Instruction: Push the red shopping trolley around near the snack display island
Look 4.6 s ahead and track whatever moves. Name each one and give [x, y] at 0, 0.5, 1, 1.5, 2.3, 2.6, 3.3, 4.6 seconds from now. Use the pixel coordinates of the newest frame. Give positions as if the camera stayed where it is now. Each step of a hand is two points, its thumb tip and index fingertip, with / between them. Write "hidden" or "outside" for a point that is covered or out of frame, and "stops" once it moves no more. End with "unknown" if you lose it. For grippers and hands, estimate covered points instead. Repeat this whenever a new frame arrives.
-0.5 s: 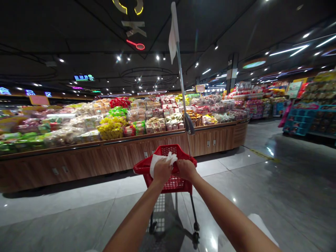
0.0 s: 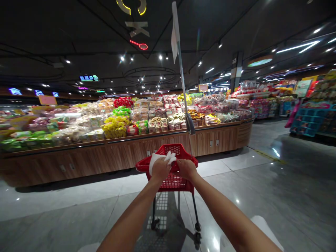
red shopping trolley with white flag: [171, 169] [171, 169] [171, 170] [171, 170] [171, 171] [173, 171] [169, 173] [168, 184]
white cleaning cloth: [162, 160] [151, 162] [165, 161] [159, 162] [143, 167] [159, 171] [168, 161] [173, 180]
left hand: [169, 163]/[172, 157] [158, 165]/[160, 158] [173, 161]/[173, 154] [167, 163]/[167, 157] [154, 164]/[151, 167] [169, 169]/[168, 169] [169, 166]/[171, 163] [182, 182]/[181, 177]
right hand: [173, 172]/[178, 164] [174, 173]/[179, 164] [175, 172]/[178, 163] [173, 174]/[179, 165] [175, 171]/[174, 160] [178, 163]/[177, 162] [182, 163]/[183, 170] [191, 178]/[194, 175]

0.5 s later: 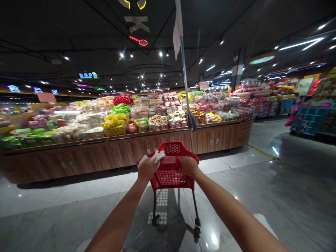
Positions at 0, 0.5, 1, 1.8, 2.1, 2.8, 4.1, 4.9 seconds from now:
red shopping trolley with white flag: [171, 167] [172, 167] [172, 168] [171, 169] [174, 168] [170, 170] [169, 181] [168, 181]
white cleaning cloth: [152, 160] [166, 158] [159, 160] [144, 164] [159, 168] [169, 158] [173, 178] [157, 185]
left hand: [159, 162]/[161, 156] [174, 159]/[173, 151] [168, 160]/[168, 154] [154, 161]/[152, 165] [170, 166]/[169, 166] [170, 164]/[172, 160] [182, 179]/[181, 174] [165, 183]/[165, 183]
right hand: [175, 171]/[180, 161] [175, 170]/[179, 161] [174, 172]/[179, 163] [175, 168]/[175, 157] [179, 160]/[177, 160] [183, 160]/[183, 168] [192, 175]/[195, 173] [188, 170]/[191, 173]

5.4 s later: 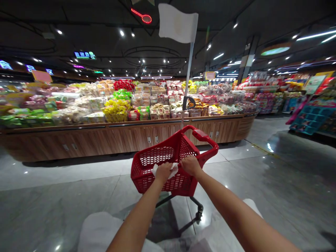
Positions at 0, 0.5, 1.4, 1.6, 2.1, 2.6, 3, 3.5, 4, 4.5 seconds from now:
white cleaning cloth: [165, 170] [155, 177] [164, 174] [165, 174] [156, 175] [145, 180] [153, 176] [151, 177] [138, 183] [164, 174]
left hand: [173, 168]/[172, 169] [166, 170]/[164, 171] [174, 168]/[172, 169] [174, 170]/[172, 172] [165, 169]/[165, 172] [152, 175]/[152, 177] [163, 169]/[161, 173] [160, 172]/[158, 174] [147, 177]/[147, 178] [171, 173]/[169, 171]

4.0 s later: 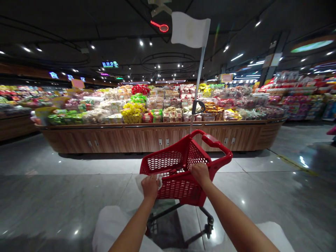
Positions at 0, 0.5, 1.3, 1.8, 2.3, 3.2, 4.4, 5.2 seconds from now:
red shopping trolley with white flag: [177, 174] [181, 173] [192, 170] [195, 168] [198, 168] [187, 165] [164, 172] [164, 173]
white cleaning cloth: [149, 182] [173, 176] [174, 184] [169, 178] [179, 182] [185, 185] [144, 170] [160, 176]
left hand: [157, 177]/[157, 178] [181, 176]/[179, 174] [174, 177]/[175, 178] [176, 185]/[177, 181] [186, 186]/[185, 185] [192, 199]/[194, 190] [152, 170]/[146, 168] [163, 177]/[162, 176]
right hand: [191, 166]/[193, 171] [194, 165]/[196, 171] [181, 180]/[181, 184] [194, 183]/[199, 192] [192, 185]/[194, 190] [196, 182]/[193, 188] [189, 177]/[191, 184] [192, 178]/[194, 185]

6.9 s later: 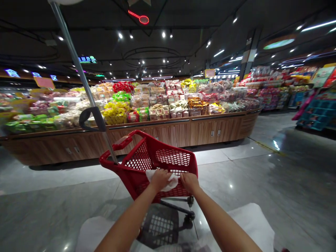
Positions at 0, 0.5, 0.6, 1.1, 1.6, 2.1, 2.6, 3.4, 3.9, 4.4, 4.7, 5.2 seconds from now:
red shopping trolley with white flag: [154, 172] [154, 174] [154, 174] [162, 173] [163, 170] [169, 171] [178, 164] [191, 162] [185, 161] [176, 161] [174, 160] [172, 160]
white cleaning cloth: [163, 180] [144, 179] [155, 182] [135, 173] [173, 180] [132, 168] [137, 161] [165, 159] [176, 163] [150, 152] [169, 157] [151, 153]
left hand: [172, 180]/[169, 177] [158, 177]/[157, 169] [169, 179]/[168, 173] [143, 171]/[143, 168] [183, 181]/[181, 176] [128, 171]/[136, 168] [148, 155]/[146, 156] [164, 158]/[169, 154] [181, 174]/[182, 156] [153, 151]/[154, 149] [175, 156]/[176, 152] [155, 150]/[155, 150]
right hand: [181, 174]/[182, 179] [177, 179]/[177, 181] [177, 179]/[177, 180] [186, 173]/[186, 175] [186, 175]/[185, 177] [193, 170]/[192, 172] [178, 164]/[172, 157] [195, 157]/[192, 164] [205, 151]/[202, 152] [181, 157]/[185, 164] [183, 156]/[185, 161] [177, 154]/[181, 158]

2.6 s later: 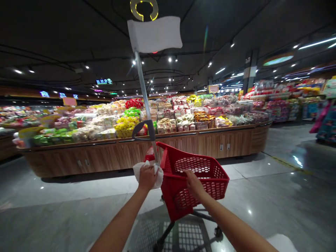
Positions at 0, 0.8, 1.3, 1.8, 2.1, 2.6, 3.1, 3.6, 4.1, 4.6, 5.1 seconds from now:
red shopping trolley with white flag: [189, 179] [203, 177] [197, 176] [187, 175] [185, 175] stops
white cleaning cloth: [148, 174] [176, 173] [188, 177] [160, 165] [180, 171] [162, 166] [172, 166] [178, 166] [177, 168] [158, 170] [167, 174]
left hand: [158, 168]/[156, 169] [175, 172]/[180, 168] [193, 190]/[194, 170] [164, 165]/[165, 162] [186, 170]/[187, 166] [165, 164]/[165, 164] [173, 166]/[175, 163] [182, 164]/[180, 164] [183, 168]/[184, 164] [160, 166]/[158, 168] [169, 168]/[167, 171]
right hand: [189, 179]/[182, 171] [207, 172]/[204, 179] [217, 165]/[213, 166] [192, 172]/[197, 179] [194, 170]/[197, 176] [188, 168]/[192, 173] [191, 168]/[194, 173] [191, 167]/[194, 171] [189, 168]/[191, 172] [197, 166]/[199, 171] [201, 162]/[196, 160]

